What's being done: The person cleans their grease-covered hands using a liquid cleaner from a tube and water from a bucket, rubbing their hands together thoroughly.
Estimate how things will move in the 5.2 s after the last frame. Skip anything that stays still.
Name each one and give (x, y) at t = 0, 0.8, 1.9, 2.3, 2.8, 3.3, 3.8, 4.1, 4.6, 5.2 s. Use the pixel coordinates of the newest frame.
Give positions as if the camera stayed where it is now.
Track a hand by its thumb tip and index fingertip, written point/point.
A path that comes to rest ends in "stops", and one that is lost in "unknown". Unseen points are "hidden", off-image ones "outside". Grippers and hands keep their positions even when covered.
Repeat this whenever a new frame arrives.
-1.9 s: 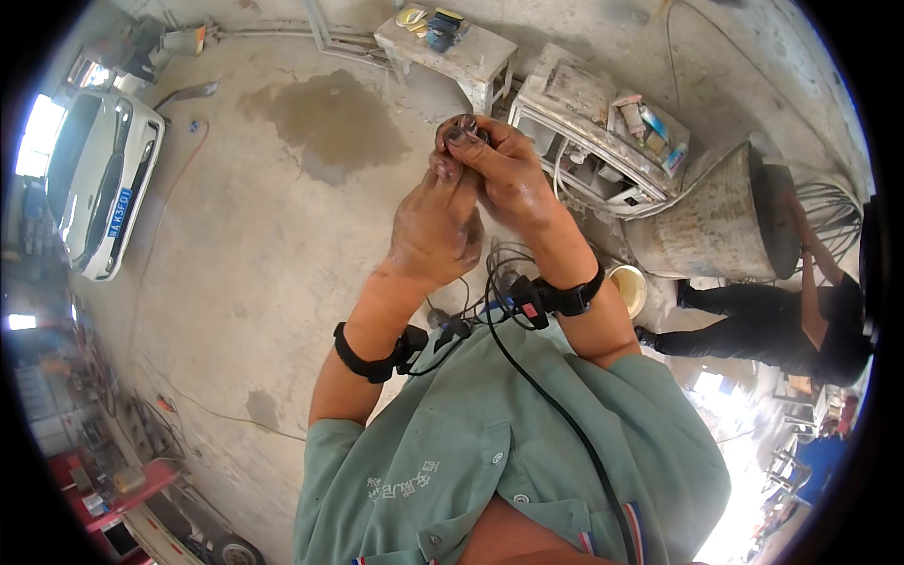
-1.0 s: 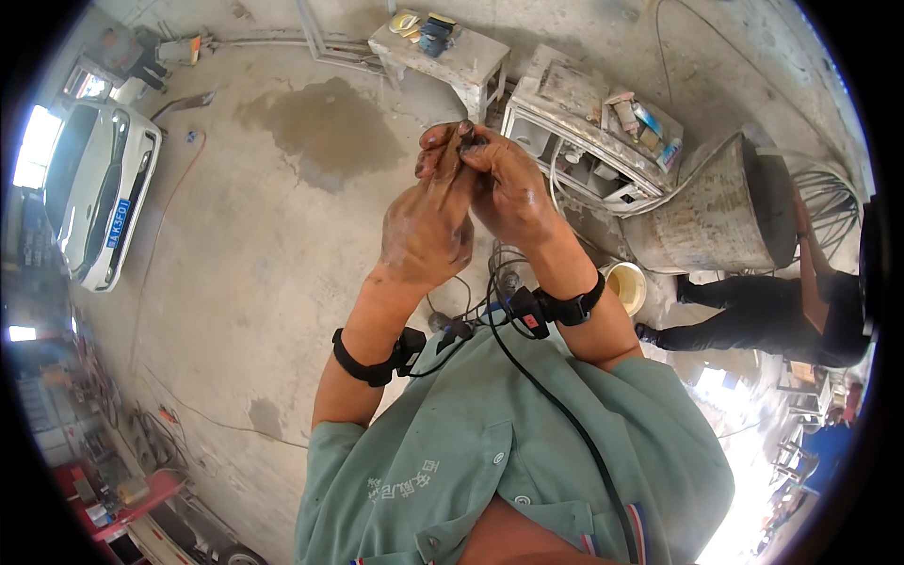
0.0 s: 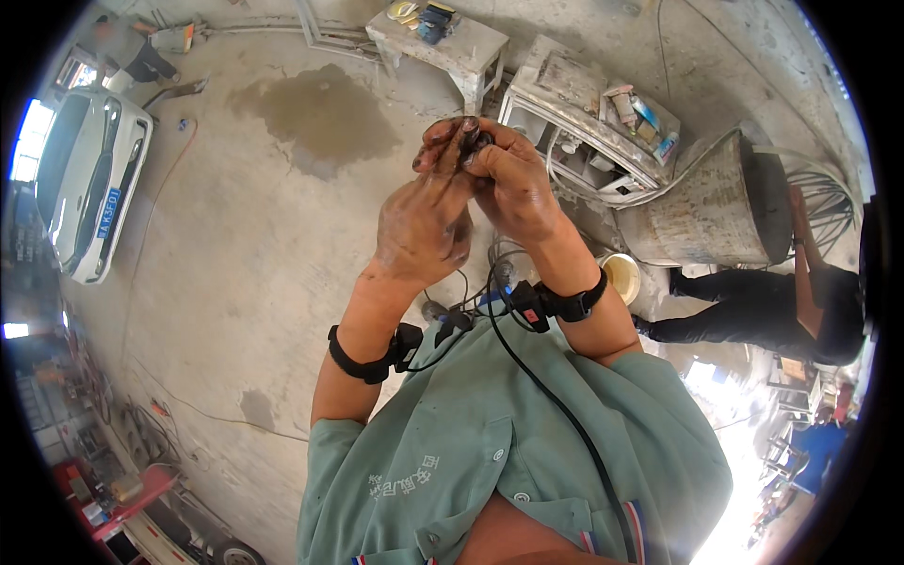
left hand: (456, 214)/(472, 160) (467, 211)/(486, 173) (561, 127)/(571, 139) (610, 119)/(613, 126) (682, 128)/(681, 134) (702, 123)/(704, 132) (664, 107)/(667, 116) (662, 111)/(663, 120) (693, 111)/(696, 120) (669, 86)/(677, 87)
right hand: (475, 153)/(438, 137) (464, 170)/(464, 142) (556, 146)/(554, 148) (582, 132)/(584, 135) (671, 131)/(670, 129) (710, 144)/(706, 141) (726, 206)/(723, 204) (703, 219)/(696, 218) (737, 153)/(737, 158) (667, 94)/(664, 92)

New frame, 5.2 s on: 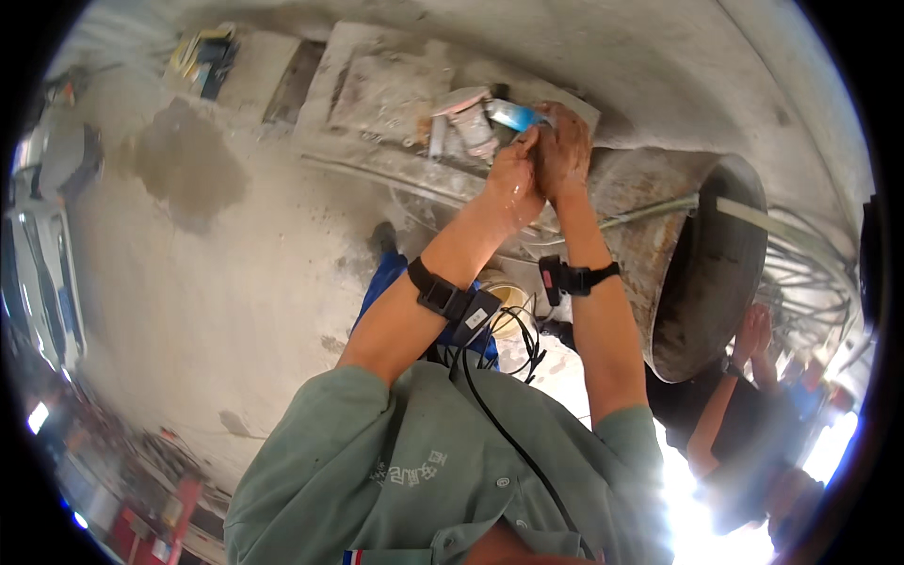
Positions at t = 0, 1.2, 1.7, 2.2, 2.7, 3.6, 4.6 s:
left hand: (532, 131)/(557, 127) (268, 125)/(291, 92) (414, 106)/(410, 90) (615, 88)/(664, 125) (625, 135)/(646, 166) (698, 146)/(716, 164) (334, 61)/(370, 44)
right hand: (541, 127)/(535, 121) (277, 145)/(262, 139) (407, 101)/(384, 109) (731, 176)/(704, 168) (633, 262)/(635, 258) (737, 176)/(739, 182) (366, 43)/(346, 36)

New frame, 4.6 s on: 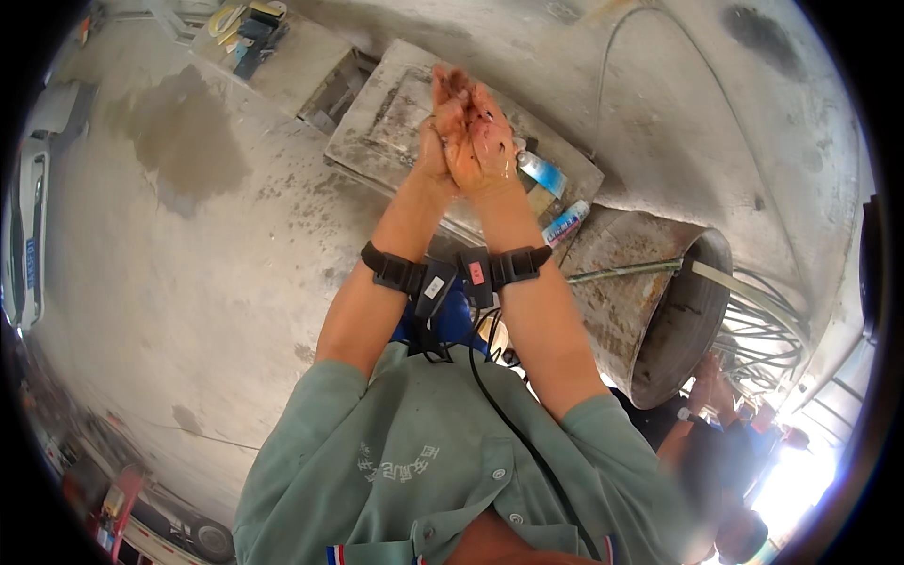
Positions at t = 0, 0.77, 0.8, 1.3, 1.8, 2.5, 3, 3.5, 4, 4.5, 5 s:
left hand: (443, 95)/(479, 91) (536, 134)/(529, 155) (533, 127)/(528, 151) (501, 119)/(512, 114) (500, 199)/(510, 196) (518, 217)/(556, 167) (503, 210)/(541, 146) (525, 232)/(564, 169) (594, 236)/(626, 177) (630, 283)/(651, 272) (645, 291)/(658, 292)
right hand: (482, 92)/(461, 77) (499, 117)/(482, 125) (500, 120)/(482, 127) (513, 125)/(486, 126) (509, 118)/(503, 140) (535, 128)/(520, 158) (531, 154)/(528, 138) (573, 140)/(550, 164) (702, 244)/(626, 166) (699, 269)/(647, 213) (714, 289)/(675, 235)

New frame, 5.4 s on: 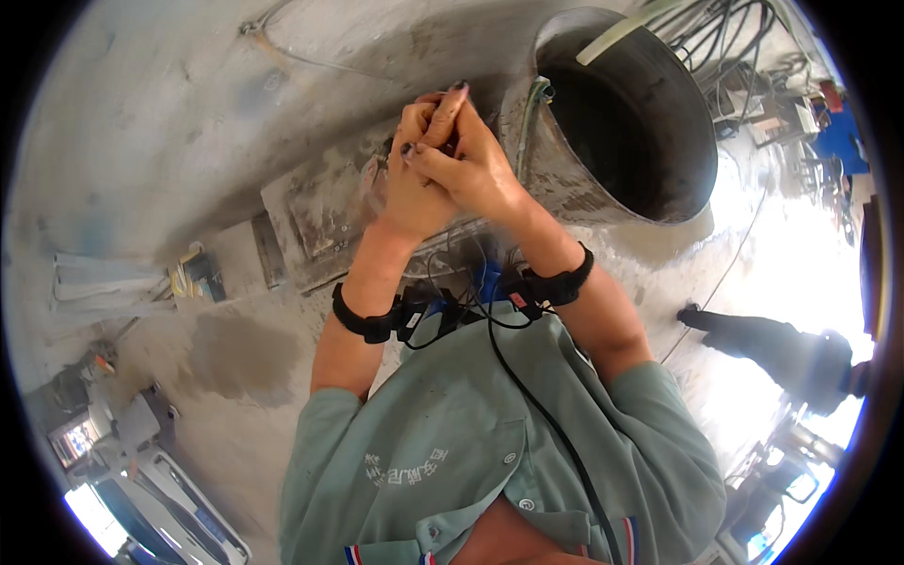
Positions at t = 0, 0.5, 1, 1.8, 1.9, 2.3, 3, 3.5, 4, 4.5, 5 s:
left hand: (466, 153)/(464, 103) (449, 173)/(471, 135) (483, 176)/(506, 121) (483, 180)/(490, 109) (480, 181)/(489, 109) (484, 186)/(491, 125) (490, 190)/(493, 117) (542, 165)/(554, 136) (554, 176)/(563, 157) (559, 158)/(564, 139) (535, 176)/(551, 158)
right hand: (423, 151)/(423, 116) (425, 146)/(418, 140) (483, 99)/(452, 122) (499, 90)/(468, 121) (502, 89)/(470, 119) (489, 99)/(469, 120) (562, 93)/(478, 99) (617, 114)/(507, 92) (623, 125)/(521, 98) (630, 118)/(522, 88) (614, 114)/(511, 95)

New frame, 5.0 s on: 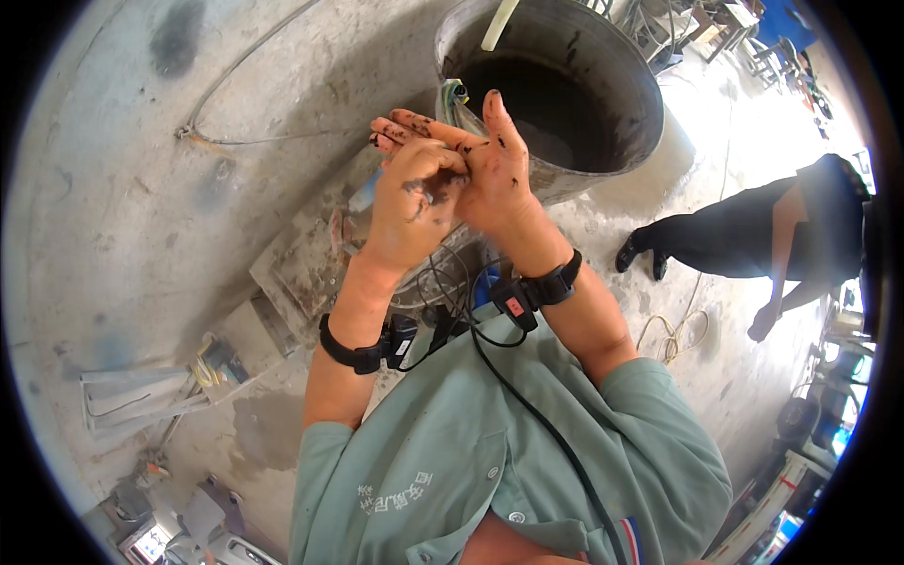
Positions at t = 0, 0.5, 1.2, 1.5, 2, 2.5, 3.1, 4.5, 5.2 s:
left hand: (452, 180)/(457, 158) (451, 194)/(450, 171) (449, 196)/(454, 174) (450, 195)/(457, 167) (452, 190)/(456, 166) (455, 189)/(466, 170) (462, 210)/(472, 183) (398, 89)/(462, 86) (434, 86)/(459, 87)
right hand: (500, 91)/(401, 115) (485, 98)/(395, 131) (480, 100)/(386, 132) (486, 102)/(393, 127) (498, 98)/(397, 124) (492, 101)/(396, 132) (512, 111)/(409, 140) (574, 46)/(493, 60) (549, 138)/(546, 143)

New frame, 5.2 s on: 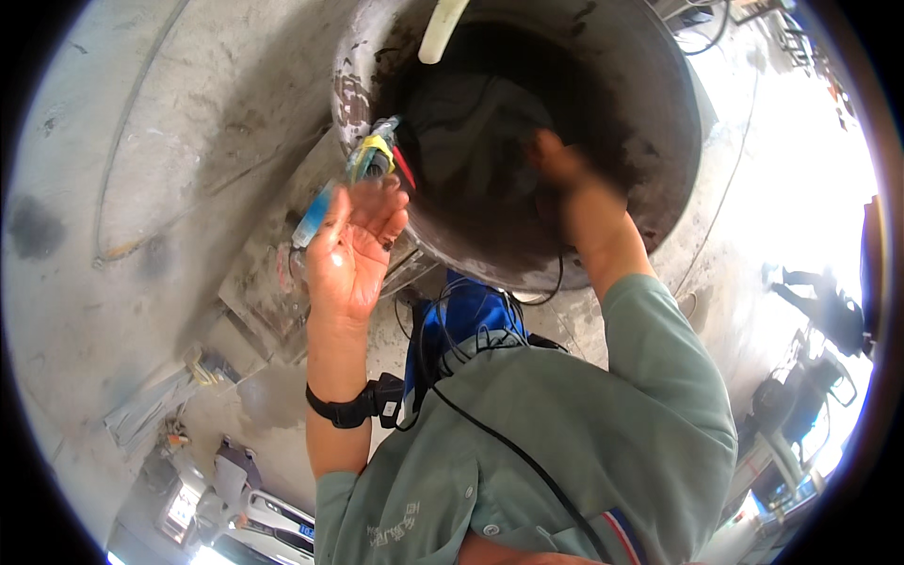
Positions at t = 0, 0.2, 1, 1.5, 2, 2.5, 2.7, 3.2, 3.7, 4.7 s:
blue and white cleaner tube: (314, 216) (314, 216) (314, 216) (314, 216) (314, 216) (314, 216) (314, 216) (316, 216) (293, 242) (265, 521)
left hand: (326, 193)/(368, 181) (290, 196)/(357, 162) (260, 253)/(264, 230) (277, 418)/(270, 405) (347, 499)/(343, 495) (378, 502)/(380, 499) (391, 495)/(396, 490) (360, 485)/(363, 478) (360, 479)/(365, 473) (316, 460)/(320, 455)
right hand: (537, 131)/(532, 136) (529, 155)/(527, 162) (272, 278)/(261, 271) (287, 428)/(294, 438) (359, 495)/(357, 486) (323, 441)/(314, 426) (348, 323)/(344, 322) (337, 218)/(324, 201) (307, 247)/(289, 226) (265, 506)/(237, 528)

